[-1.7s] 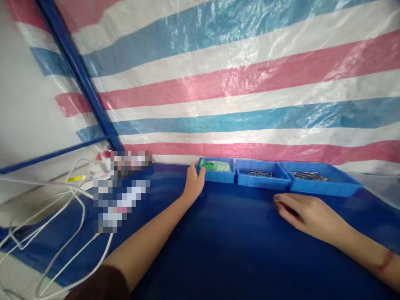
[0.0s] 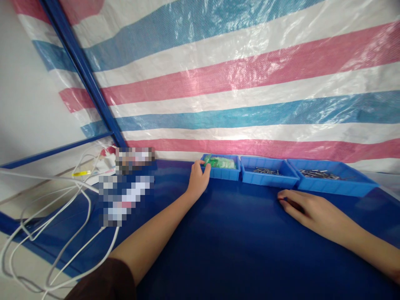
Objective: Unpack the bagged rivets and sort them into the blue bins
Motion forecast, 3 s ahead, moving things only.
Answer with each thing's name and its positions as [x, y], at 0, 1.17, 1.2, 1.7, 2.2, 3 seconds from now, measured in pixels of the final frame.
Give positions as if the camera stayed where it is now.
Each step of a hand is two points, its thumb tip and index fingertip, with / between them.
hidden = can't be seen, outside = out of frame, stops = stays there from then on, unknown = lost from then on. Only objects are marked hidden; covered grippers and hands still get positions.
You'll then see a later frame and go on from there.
blue plastic bin: [222, 167] [332, 206] [335, 207] [308, 207] [362, 130] [220, 168]
bunch of green rivet bags: [221, 163] [303, 215] [306, 216] [284, 229] [308, 243] [263, 230]
left hand: [208, 165]/[205, 163] [289, 235]/[264, 193] [292, 237]/[267, 191] [288, 243]/[263, 194] [268, 187]/[275, 172] [204, 170]/[213, 168]
right hand: [282, 204]/[276, 202] [343, 204]/[329, 157] [338, 203]/[327, 155] [298, 217]/[288, 170] [398, 210]/[321, 110] [279, 264]/[254, 208]

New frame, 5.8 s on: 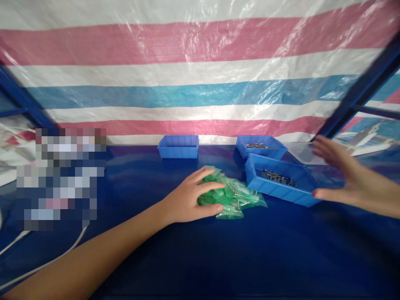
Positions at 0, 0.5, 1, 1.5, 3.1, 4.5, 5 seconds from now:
blue plastic bin: [283, 181] [310, 180] [280, 171] [237, 177] [218, 145] [211, 140] [211, 140]
blue plastic bin: [261, 148] [261, 148] [261, 148] [261, 148] [261, 148] [287, 152] [297, 164]
bunch of green rivet bags: [229, 195] [237, 192] [230, 198] [219, 203] stops
batch of loose metal rivets: [277, 178] [307, 179] [258, 188] hidden [248, 191] stops
batch of loose metal rivets: [257, 146] [257, 146] [257, 146] hidden hidden [281, 151] [294, 165]
left hand: [220, 208]/[224, 187] [239, 213]/[244, 190] [233, 217]/[243, 193] [231, 217]/[232, 203] [185, 151]/[187, 147] unknown
right hand: [323, 204]/[322, 173] [326, 188]/[326, 156] [283, 180]/[270, 141] [227, 193]/[207, 159] [229, 153]/[229, 149] [305, 151]/[305, 149] [335, 149]/[326, 147]

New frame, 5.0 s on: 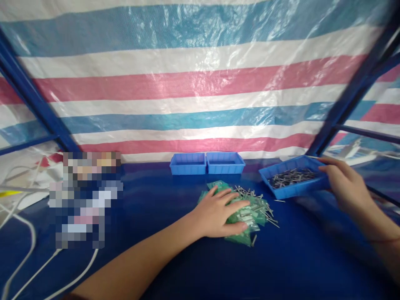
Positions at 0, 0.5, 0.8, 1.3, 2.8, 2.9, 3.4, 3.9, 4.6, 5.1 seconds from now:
blue plastic bin: [295, 178] [290, 185] [272, 177] [252, 173] [246, 166] [247, 164] [273, 157] [262, 162] stops
bunch of green rivet bags: [238, 214] [238, 214] [238, 214] [238, 214] [238, 214] [238, 214] [238, 214] [238, 214] [238, 214] [247, 214]
batch of loose metal rivets: [258, 205] [258, 205] [258, 205] [258, 205] [258, 205] [258, 205] [258, 205] [258, 205] [258, 205] [248, 192]
batch of loose metal rivets: [292, 178] [271, 194] [259, 188] [252, 193] [252, 196] [252, 196] [252, 196] [252, 196] [252, 196] [244, 188]
left hand: [248, 228]/[251, 202] [248, 225]/[253, 204] [247, 226]/[251, 205] [244, 228]/[250, 197] [248, 225]/[250, 199] [248, 225]/[250, 200] [250, 218]/[252, 189] [193, 168]/[193, 162] [200, 166]/[196, 154] [241, 215]/[240, 188]
right hand: [324, 165]/[316, 163] [290, 166]/[285, 160] [276, 157]/[270, 150] [246, 168]/[241, 159] [244, 176]/[238, 166] [248, 174]/[240, 165] [295, 147]/[288, 154] [280, 159]/[275, 165] [290, 149]/[282, 151] [252, 237]/[248, 185]

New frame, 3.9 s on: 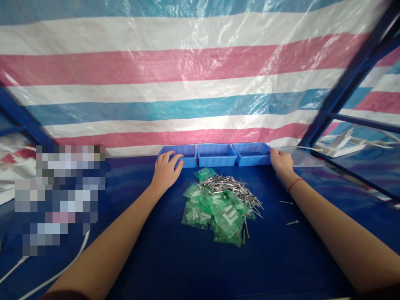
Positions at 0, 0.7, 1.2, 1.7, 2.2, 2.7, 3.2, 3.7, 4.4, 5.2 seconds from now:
bunch of green rivet bags: [216, 210] [216, 210] [230, 213] [221, 210] [222, 205] [222, 205] [216, 207] [221, 192] [231, 200] [222, 196]
batch of loose metal rivets: [241, 194] [241, 194] [237, 188] [237, 186] [245, 202] [247, 206] hidden hidden [258, 205] hidden
batch of loose metal rivets: [226, 185] [226, 185] [227, 182] [226, 182] [225, 180] [229, 180] hidden hidden [212, 184] [212, 184]
left hand: [181, 163]/[182, 157] [187, 160]/[183, 147] [229, 210]/[229, 182] [207, 188]/[215, 174] [232, 209]/[228, 184] [222, 194]/[224, 175] [209, 180]/[214, 173] [213, 189]/[207, 167] [235, 223]/[231, 198] [212, 187]/[211, 177]
right hand: [271, 151]/[267, 157] [281, 140]/[273, 142] [240, 232]/[237, 179] [243, 195]/[243, 187] [235, 176]/[232, 168] [229, 176]/[230, 179] [220, 241]/[205, 195] [224, 186]/[220, 178] [236, 175]/[237, 173] [220, 196]/[220, 174]

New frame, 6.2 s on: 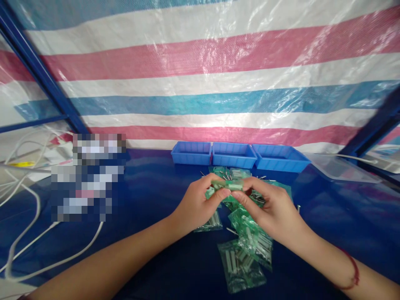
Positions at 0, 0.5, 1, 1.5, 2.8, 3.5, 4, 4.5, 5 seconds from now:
small green rivet bag: [228, 186] [214, 166] [203, 151] [203, 151] [203, 151] hidden hidden hidden hidden
small green rivet bag: [240, 265] [240, 265] [232, 227] [227, 186] [184, 146] [199, 153] stops
small green rivet bag: [257, 245] [257, 245] [257, 245] [257, 245] [257, 245] [252, 218] [234, 190] [232, 184] [246, 180]
left hand: [226, 189]/[225, 191] [204, 147]/[203, 137] [223, 183]/[225, 189] [228, 190]/[223, 196] [186, 144]/[179, 138] [220, 178]/[224, 174] [236, 193]/[231, 194] [232, 186]/[234, 189] [242, 182]/[240, 185]
right hand: [235, 193]/[236, 194] [249, 194]/[247, 200] [237, 231]/[231, 220] [232, 197]/[234, 189] [247, 188]/[249, 202] [237, 204]/[244, 210] [237, 195]/[234, 194] [253, 194]/[238, 196] [245, 187]/[243, 192]

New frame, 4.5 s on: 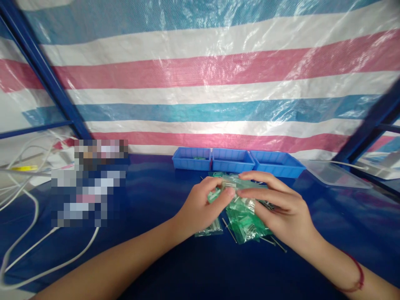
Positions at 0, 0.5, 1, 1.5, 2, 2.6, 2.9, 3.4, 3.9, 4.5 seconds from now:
small green rivet bag: [233, 187] [245, 183] [198, 149] [195, 156] [195, 156] [195, 156] [195, 156] [195, 156] hidden hidden
small green rivet bag: [211, 227] [211, 227] [211, 227] [210, 219] [216, 199] [232, 194] [234, 199] [232, 193] [202, 147] [198, 156]
left hand: [232, 190]/[234, 193] [241, 186]/[239, 188] [200, 142]/[195, 140] [222, 182]/[222, 182] [234, 205]/[234, 194] [233, 190]/[237, 181] [243, 196]/[232, 190] [235, 193]/[233, 187] [201, 144]/[198, 141] [199, 157]/[201, 154]
right hand: [252, 197]/[238, 199] [244, 191]/[243, 196] [241, 200]/[234, 194] [222, 223]/[217, 221] [236, 199]/[231, 200] [244, 196]/[245, 201] [248, 195]/[242, 189] [236, 197]/[240, 206] [244, 186]/[244, 193] [246, 223]/[241, 200]

